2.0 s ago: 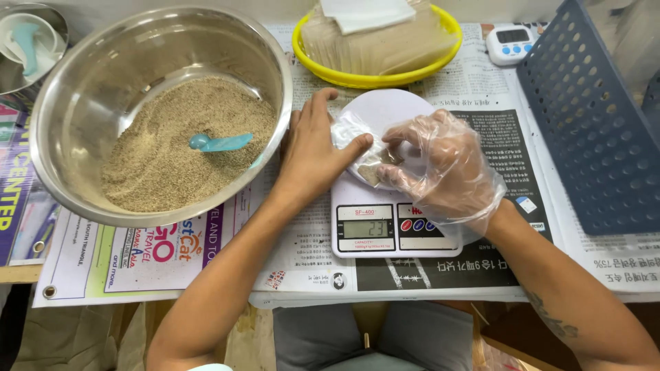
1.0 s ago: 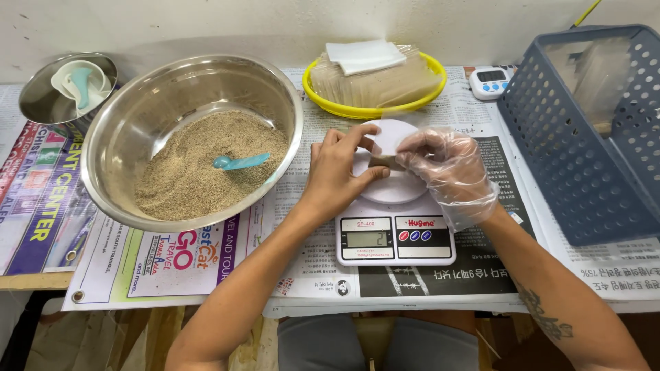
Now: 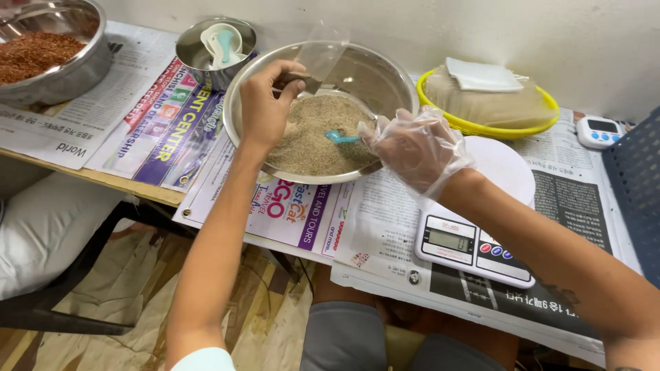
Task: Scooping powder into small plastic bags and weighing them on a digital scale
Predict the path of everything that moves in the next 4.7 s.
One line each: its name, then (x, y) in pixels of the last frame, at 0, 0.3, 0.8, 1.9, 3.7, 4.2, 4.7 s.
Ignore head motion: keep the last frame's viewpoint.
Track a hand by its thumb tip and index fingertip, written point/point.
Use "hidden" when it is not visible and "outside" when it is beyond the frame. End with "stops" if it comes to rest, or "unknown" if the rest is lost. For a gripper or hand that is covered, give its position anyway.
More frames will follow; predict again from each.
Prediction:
small clear plastic bag of powder: (315, 68) (325, 62) (337, 78) (338, 102) (363, 49) (511, 130) (514, 133)
blue plastic measuring scoop: (344, 138) (379, 118) (419, 58) (353, 104) (366, 145) stops
left hand: (307, 83)/(306, 67) (307, 93)/(308, 67) (316, 101)/(316, 82) (322, 94)/(327, 94) (348, 72)/(351, 69) (497, 147)/(496, 137) (504, 130)/(507, 130)
right hand: (399, 135)/(367, 120) (424, 121)/(424, 117) (486, 56)/(489, 44) (393, 93)/(383, 95) (439, 115)/(432, 109) (531, 122)/(532, 125) (519, 145)/(521, 141)

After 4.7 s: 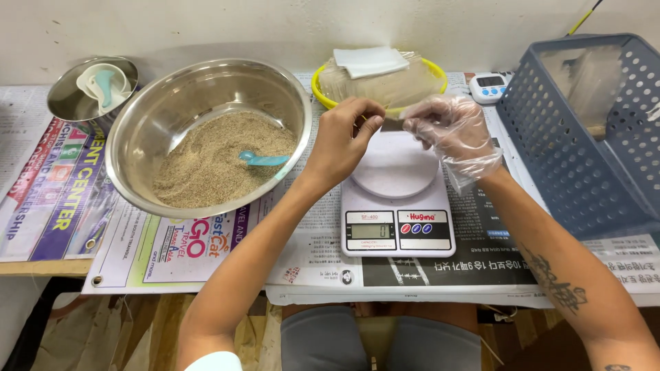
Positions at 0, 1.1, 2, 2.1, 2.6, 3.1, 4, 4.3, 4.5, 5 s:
small clear plastic bag of powder: (393, 115) (401, 148) (395, 130) (397, 130) (398, 130) (395, 133) (393, 163) (393, 158) (392, 151) (391, 151)
left hand: (382, 116)/(385, 115) (393, 151)/(391, 142) (384, 142)/(383, 134) (386, 145)/(384, 135) (391, 151)/(388, 144) (384, 140)/(385, 141) (381, 160)/(377, 155) (381, 163)/(370, 126) (383, 164)/(366, 120) (363, 128)/(351, 109)
right hand: (402, 126)/(403, 122) (396, 154)/(397, 148) (396, 145)/(398, 130) (395, 146)/(398, 129) (393, 151)/(397, 133) (402, 142)/(402, 132) (405, 149)/(405, 128) (404, 154)/(409, 121) (402, 156)/(414, 117) (423, 124)/(425, 111)

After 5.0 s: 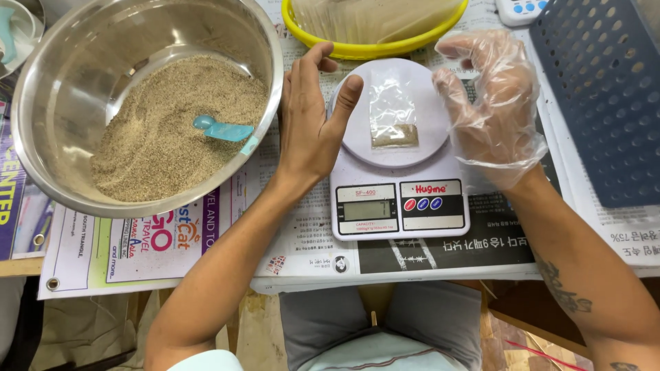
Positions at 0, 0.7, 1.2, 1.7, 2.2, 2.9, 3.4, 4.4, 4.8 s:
small clear plastic bag of powder: (393, 109) (393, 109) (393, 109) (392, 112) (353, 94) (393, 98) (409, 98) outside outside
left hand: (352, 81)/(334, 48) (351, 81)/(331, 47) (358, 86)/(338, 53) (388, 110)/(346, 65) (347, 95)/(323, 55) (392, 104)/(371, 61) (398, 110)/(394, 92) outside outside
right hand: (439, 67)/(443, 46) (437, 72)/(438, 53) (431, 75)/(433, 56) (415, 90)/(417, 70) (409, 91)/(416, 71) (414, 103)/(412, 79) (413, 101)/(413, 96) outside outside

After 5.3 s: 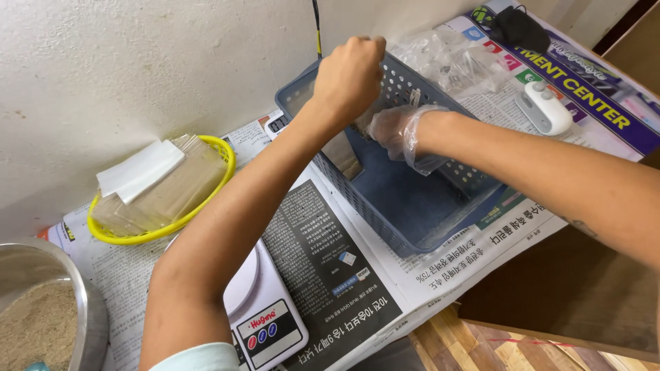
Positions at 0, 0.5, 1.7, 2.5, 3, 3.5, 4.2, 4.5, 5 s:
small clear plastic bag of powder: (369, 115) hidden hidden (364, 102) stops
small clear plastic bag: hidden hidden hidden hidden hidden (149, 214) (170, 241) (185, 250) (172, 277)
left hand: (368, 71)/(371, 67) (376, 97)/(371, 58) (290, 108)/(280, 37) (218, 183)/(194, 166) (183, 171)/(191, 173) (158, 216)/(156, 229) (192, 250)/(176, 236) (166, 253)/(177, 232) (156, 276)/(150, 281)
right hand: (401, 149)/(402, 145) (399, 151)/(396, 146) (359, 146)/(344, 146) (157, 304)/(153, 295) (192, 268)/(181, 269) (214, 217)/(205, 216) (218, 219)/(213, 206) (196, 254)/(207, 245) (188, 264)/(193, 248)

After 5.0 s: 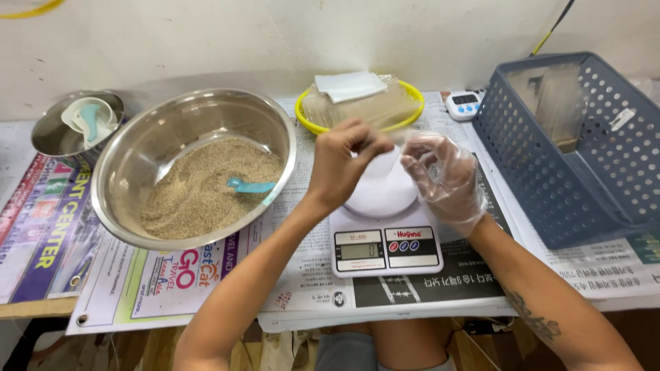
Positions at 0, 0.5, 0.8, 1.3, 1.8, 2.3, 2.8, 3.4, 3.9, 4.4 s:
blue plastic measuring scoop: (251, 185) (251, 185) (251, 185) (251, 185) (251, 185) (251, 185) (251, 185) (251, 185) (231, 146) (240, 132)
small clear plastic bag: (390, 155) (387, 158) (386, 166) (395, 174) (391, 179) (393, 181) (364, 152) (122, 113) (157, 129) (145, 127)
left hand: (396, 142)/(382, 147) (393, 159)/(372, 163) (387, 169)/(381, 161) (378, 176)/(382, 164) (375, 176)/(377, 168) (372, 180)/(378, 172) (378, 167)/(362, 163) (156, 117)/(134, 122) (163, 136)/(150, 132) (159, 136)/(143, 136)
right hand: (399, 153)/(407, 144) (396, 173)/(396, 157) (394, 168)/(391, 163) (386, 184)/(372, 169) (385, 189)/(369, 174) (386, 195)/(368, 182) (445, 165)/(434, 147) (291, 178)/(265, 174) (243, 130)/(260, 130) (236, 117)/(248, 126)

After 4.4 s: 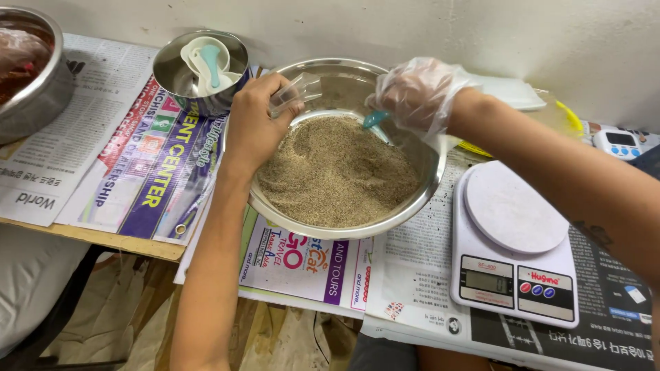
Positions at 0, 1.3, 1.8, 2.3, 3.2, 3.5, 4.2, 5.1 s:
blue plastic measuring scoop: (375, 117) (398, 142) (410, 142) (399, 126) (329, 115) (334, 111) (407, 147) (365, 103)
small clear plastic bag: (297, 93) (298, 104) (305, 106) (312, 111) (305, 122) (305, 121) (311, 122) (309, 126)
left hand: (305, 105)/(294, 102) (309, 118)/(300, 114) (309, 120)/(300, 117) (306, 128)/(301, 122) (304, 139)/(299, 125) (316, 138)/(302, 132) (312, 143)/(299, 136) (307, 151)/(297, 136)
right hand: (382, 102)/(386, 113) (403, 116)/(395, 130) (426, 118)/(410, 132) (421, 105)/(408, 116) (362, 94)/(344, 94) (364, 94)/(353, 101) (433, 126)/(409, 136) (396, 83)/(386, 91)

